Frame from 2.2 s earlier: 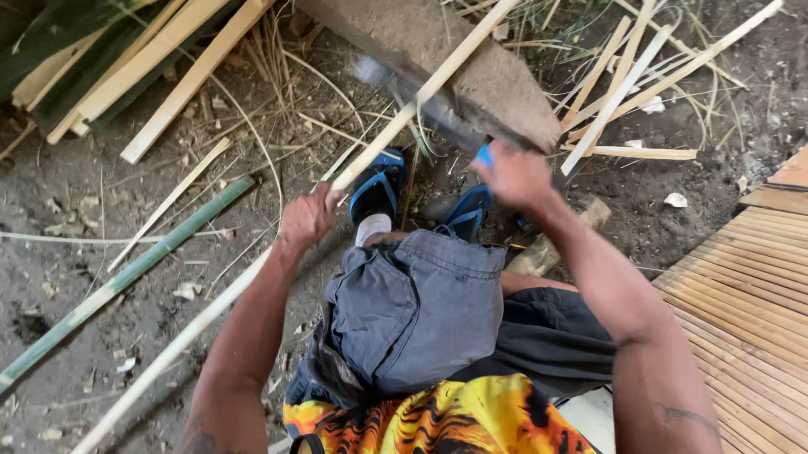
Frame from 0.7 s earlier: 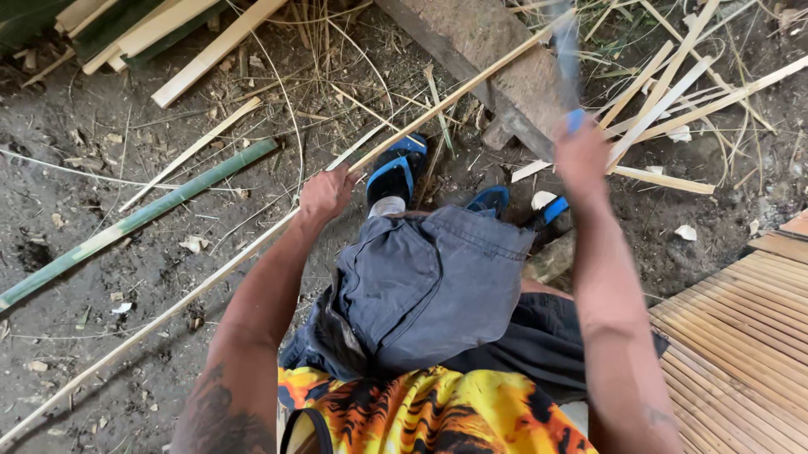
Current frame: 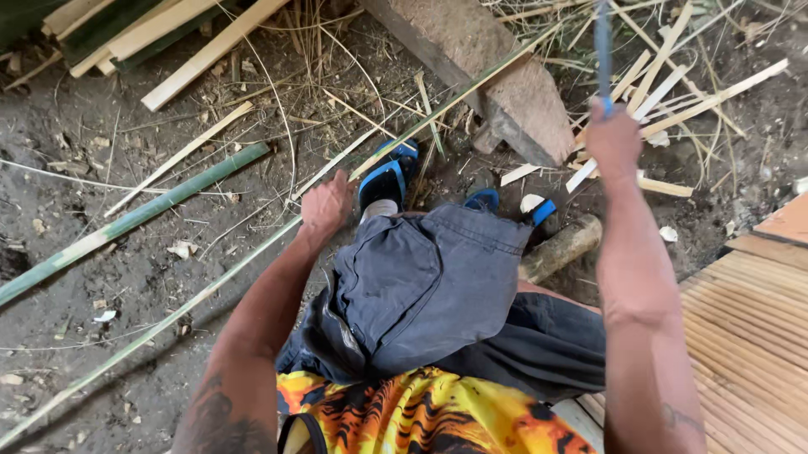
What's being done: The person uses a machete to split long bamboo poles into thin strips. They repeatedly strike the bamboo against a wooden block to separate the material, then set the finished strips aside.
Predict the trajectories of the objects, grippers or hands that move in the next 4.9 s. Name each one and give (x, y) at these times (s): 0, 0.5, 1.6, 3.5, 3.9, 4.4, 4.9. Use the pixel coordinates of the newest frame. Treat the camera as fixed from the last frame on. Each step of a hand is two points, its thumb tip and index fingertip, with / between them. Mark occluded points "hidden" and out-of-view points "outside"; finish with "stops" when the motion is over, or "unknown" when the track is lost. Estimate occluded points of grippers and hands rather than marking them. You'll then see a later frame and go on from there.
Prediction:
machete with blue handle: (603, 57) (526, 73) (418, 109) (526, 204) (521, 130) (408, 38) (413, 37)
long green-backed bamboo strip: (290, 227) (236, 267) (29, 273) (108, 257) stops
left hand: (355, 183)/(340, 184) (402, 159)/(398, 131) (268, 146)/(232, 115) (720, 105)/(774, 84) (411, 99)/(412, 76) (262, 18)/outside outside
right hand: (595, 105)/(605, 119) (522, 139)/(537, 139) (428, 176)/(442, 187) (518, 202)/(513, 210) (500, 188)/(495, 200) (412, 121)/(412, 129) (416, 118)/(416, 127)

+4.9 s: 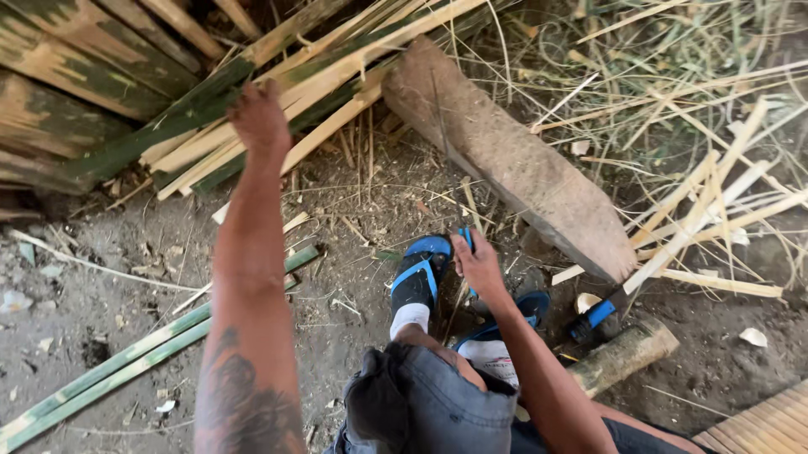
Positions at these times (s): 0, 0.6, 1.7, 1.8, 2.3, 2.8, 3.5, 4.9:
machete with blue handle: (451, 164) (574, 220) (623, 257) (608, 211) (490, 216) (528, 201) (529, 216) (454, 212)
long pale bamboo slat: (347, 66) (468, 151) (535, 170) (521, 175) (506, 188) (500, 192) (485, 188) (425, 223)
left hand: (271, 104)/(265, 84) (354, 295)/(331, 286) (469, 275)/(455, 245) (456, 275)/(439, 255) (439, 275)/(422, 263) (424, 290)/(406, 271) (416, 283)/(398, 273) (424, 260)/(418, 238)
right hand: (455, 238)/(456, 244) (537, 287)/(537, 293) (607, 296)/(617, 293) (590, 289)/(605, 286) (514, 292)/(534, 287) (543, 261)/(565, 258) (527, 263)/(554, 256) (513, 270)/(533, 266)

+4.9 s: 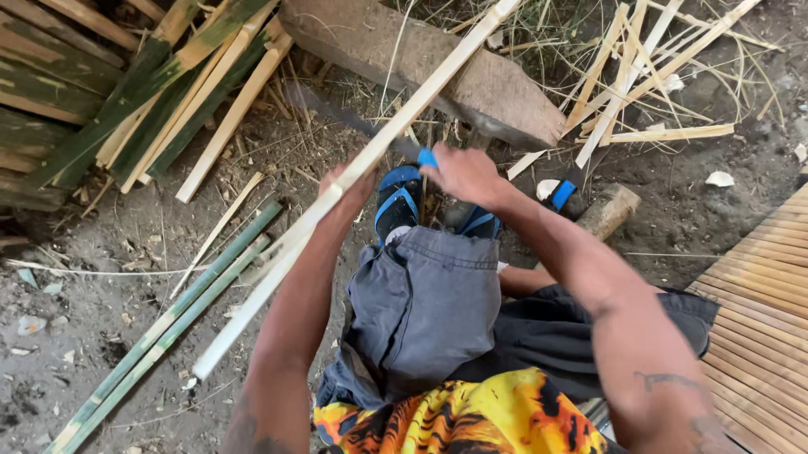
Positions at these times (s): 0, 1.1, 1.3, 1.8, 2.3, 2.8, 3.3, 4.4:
machete with blue handle: (366, 126) (458, 70) (451, 69) (480, 65) (389, 153) (491, 69) (458, 74) (463, 59)
long pale bamboo slat: (366, 161) (327, 210) (310, 217) (332, 223) (328, 216) (335, 208) (316, 223) (293, 242)
long curved bamboo peeling: (309, 221) (304, 204) (296, 181) (304, 203) (245, 181) (262, 231) stops
left hand: (359, 186)/(349, 167) (313, 243)/(298, 221) (378, 171)/(355, 167) (345, 227)/(321, 219) (324, 233)/(305, 228) (355, 209)/(332, 182) (418, 146)/(397, 129) (297, 251)/(277, 241)
right hand: (437, 168)/(457, 160) (491, 123)/(508, 121) (476, 131)/(491, 133) (499, 121)/(518, 122) (444, 168)/(463, 163) (512, 123)/(531, 123) (475, 137)/(494, 142) (497, 121)/(519, 118)

